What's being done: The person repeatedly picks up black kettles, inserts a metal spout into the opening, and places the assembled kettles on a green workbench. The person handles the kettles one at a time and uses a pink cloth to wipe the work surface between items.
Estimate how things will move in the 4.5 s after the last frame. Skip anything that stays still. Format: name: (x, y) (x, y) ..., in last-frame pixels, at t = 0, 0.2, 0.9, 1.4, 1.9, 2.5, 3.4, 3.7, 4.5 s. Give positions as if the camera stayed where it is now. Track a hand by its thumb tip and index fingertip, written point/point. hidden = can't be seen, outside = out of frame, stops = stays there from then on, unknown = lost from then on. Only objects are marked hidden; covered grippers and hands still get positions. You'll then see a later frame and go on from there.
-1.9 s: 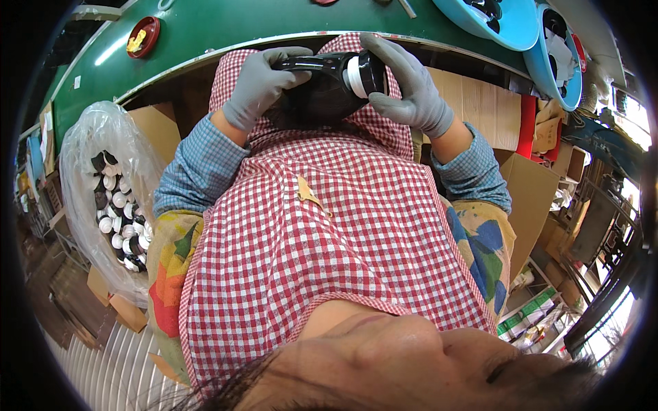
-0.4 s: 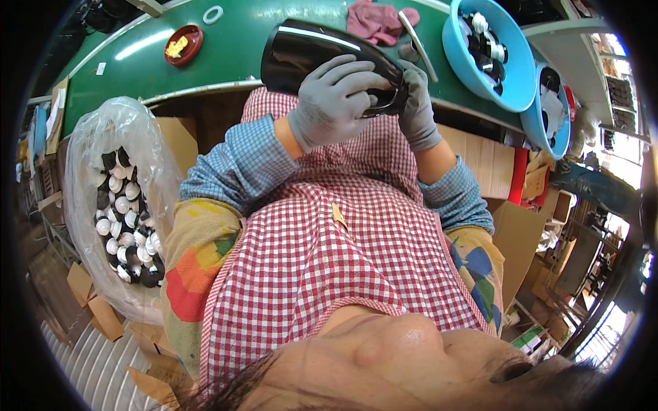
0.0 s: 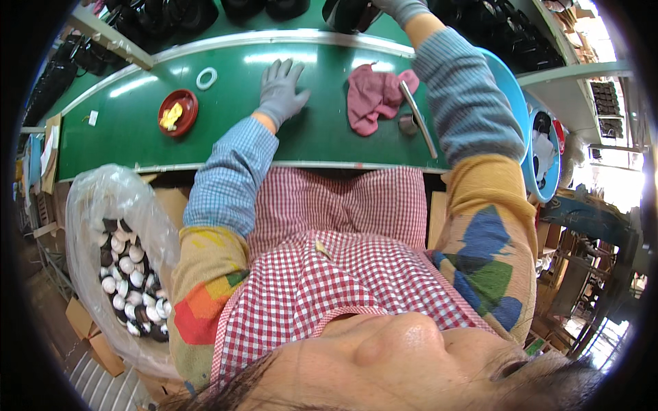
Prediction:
black kettle: (350, 13) outside outside stops
black kettle: hidden hidden (438, 4) (392, 53) (256, 123) (203, 167) (300, 166) (312, 159) (331, 198)
round black kettle base: hidden hidden hidden hidden hidden hidden (428, 268) (398, 259) (405, 226)
left hand: (306, 86)/(300, 59) (299, 96)/(294, 76) (289, 106)/(287, 84) (314, 104)/(315, 77) (239, 149)/(258, 125) (233, 145)/(243, 129) (277, 158)/(288, 140) (282, 159)/(296, 140) (320, 181)/(339, 163)
right hand: outside outside outside (449, 90)/(465, 66) (456, 271)/(462, 245) (400, 230)/(410, 220) (437, 262)/(439, 253) (411, 251)/(410, 233) (405, 264)/(418, 183)

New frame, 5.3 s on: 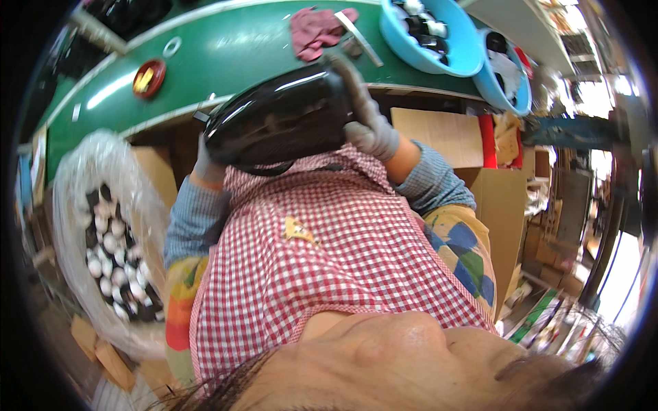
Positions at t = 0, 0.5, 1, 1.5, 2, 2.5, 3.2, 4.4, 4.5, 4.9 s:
black kettle: (278, 118) (297, 114) (280, 74) (279, 105) (277, 124) (289, 124) (287, 131) (285, 131) (287, 133) (292, 134)
round black kettle base: (342, 100) (314, 124) (323, 83) (337, 113) (332, 112) (345, 105) (332, 115) hidden hidden hidden
left hand: (227, 114)/(247, 98) (278, 144)/(286, 102) (232, 106)/(246, 87) (248, 124)/(266, 107) (256, 124)/(268, 106) (226, 111)/(241, 96) (231, 116)/(254, 102) (295, 165)/(292, 137) (296, 166)/(294, 142) (290, 164)/(293, 131)
right hand: (341, 132)/(331, 62) (317, 173)/(301, 93) (337, 113)/(326, 36) (331, 143)/(320, 67) (331, 133)/(324, 69) (334, 114)/(334, 71) (334, 144)/(339, 73) (307, 158)/(296, 134) (305, 161)/(297, 140) (310, 123)/(302, 104)

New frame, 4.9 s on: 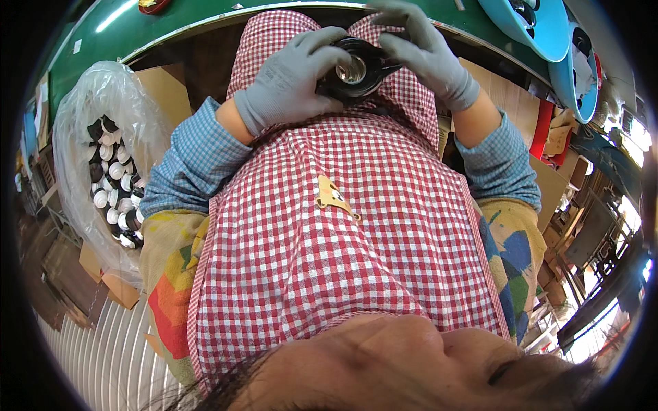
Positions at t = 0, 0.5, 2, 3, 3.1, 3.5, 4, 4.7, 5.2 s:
black kettle: (355, 70) (351, 74) (331, 100) (368, 101) stops
metal T-handle tool: (459, 4) hidden hidden (447, 11) (430, 17) (384, 60) (382, 80) (374, 41) (384, 58)
left hand: (334, 97)/(347, 59) (335, 51)/(336, 19) (299, 41)/(301, 43) outside outside (336, 32)/(337, 17) (342, 46)/(335, 42) (415, 144)/(419, 121) (334, 109)/(335, 104)
right hand: (370, 54)/(362, 27) (393, 47)/(400, 17) (338, 58)/(332, 30) (461, 13)/outside (445, 27)/outside (401, 66)/(385, 29) (401, 129)/(383, 56) outside (375, 77)/(386, 45)

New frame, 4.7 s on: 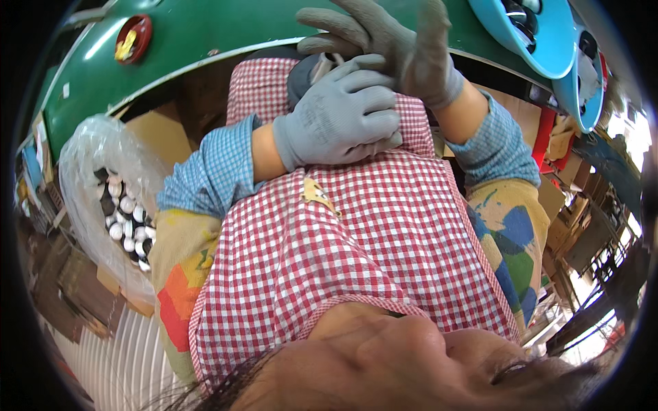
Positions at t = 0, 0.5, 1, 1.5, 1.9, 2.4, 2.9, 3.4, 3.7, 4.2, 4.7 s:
black kettle: (306, 84) (306, 84) (306, 84) (306, 84) (316, 77) (260, 73) (325, 99) (337, 99) (336, 104) (323, 105) (332, 102)
round black kettle base: (306, 78) (306, 78) (306, 78) (306, 78) (320, 57) (185, 68) hidden hidden hidden hidden hidden
metal T-handle tool: (331, 64) (356, 75) (352, 57) (324, 33) outside outside stops
black and white stopper lid: hidden hidden hidden hidden hidden hidden outside (396, 62) (391, 79) (372, 72) (383, 75)
left hand: (399, 147)/(399, 125) (315, 123)/(316, 118) (340, 80)/(335, 49) (339, 11)/(331, 18) (288, 105)/(296, 98) (287, 71)/(267, 62) (332, 64)/(323, 40) (346, 73)/(338, 48) (344, 75)/(338, 46) (337, 77)/(339, 54) (327, 74)/(328, 53)
right hand: outside (359, 86)/(367, 54) (353, 70)/(319, 35) (364, 72)/(339, 23) outside (502, 1)/outside (489, 2)/outside (398, 87)/(391, 28) (387, 104)/(377, 42) (364, 93)/(374, 33) (387, 75)/(396, 45)

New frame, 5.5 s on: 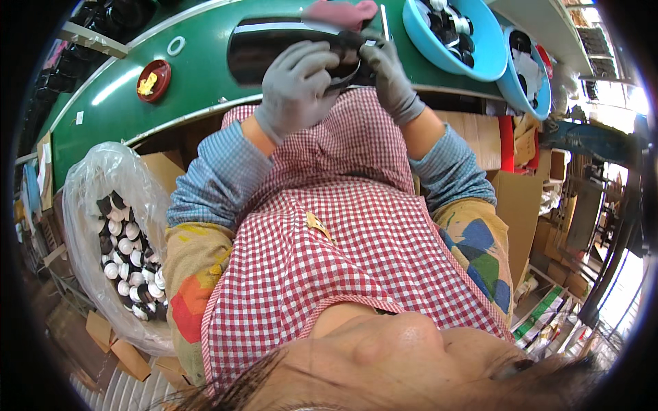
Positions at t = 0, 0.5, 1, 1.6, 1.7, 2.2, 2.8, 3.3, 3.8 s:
black kettle: (293, 53) outside outside outside outside hidden hidden hidden hidden
black kettle: hidden hidden outside outside outside (260, 82) (264, 103) (323, 104) (333, 122)
left hand: (332, 85)/(323, 77) (275, 48)/(266, 30) (268, 54)/(262, 34) (283, 33)/(268, 11) (292, 32)/(273, 7) (268, 96)/(288, 84) (275, 103)/(292, 102) (291, 88)/(309, 82) (327, 110)/(341, 100)
right hand: (360, 48)/(356, 37) outside outside outside outside (497, 145)/(497, 118) (383, 187)/(392, 171) (371, 195)/(386, 175) (427, 191)/(449, 115)

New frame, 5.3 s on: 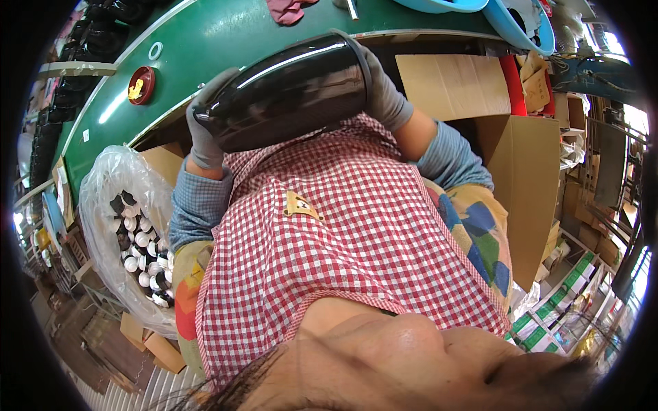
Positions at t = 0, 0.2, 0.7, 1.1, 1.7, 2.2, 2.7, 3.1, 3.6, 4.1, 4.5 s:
metal T-handle tool: (349, 8) (349, 8) (349, 8) (349, 8) (349, 8) (349, 8) (349, 8) (349, 8) (349, 8) outside (279, 58)
black kettle: (285, 95) (278, 94) (272, 89) (270, 91) (258, 93) (266, 116) (274, 109) (272, 109) (238, 72) (292, 103) (281, 121)
round black kettle base: (359, 70) (352, 71) (349, 61) (343, 70) (332, 68) hidden hidden hidden (200, 38) (290, 78) (277, 101)
left hand: (225, 94)/(247, 78) (211, 91)/(233, 75) (197, 87)/(220, 68) (204, 94)/(229, 76) (193, 83)/(213, 71) (253, 100)/(250, 70) (284, 135)/(280, 112) (254, 126)/(247, 100) (228, 110)/(235, 92) (278, 141)/(268, 138) (223, 60)/(220, 30)
right hand: (349, 93)/(342, 35) (349, 82)/(337, 29) (338, 94)/(327, 29) (342, 118)/(331, 34) (321, 71)/(304, 42) (281, 82)/(266, 57) (297, 130)/(281, 111) (292, 80)/(297, 60) (329, 91)/(313, 71) (352, 5)/outside (313, 51)/(291, 37)

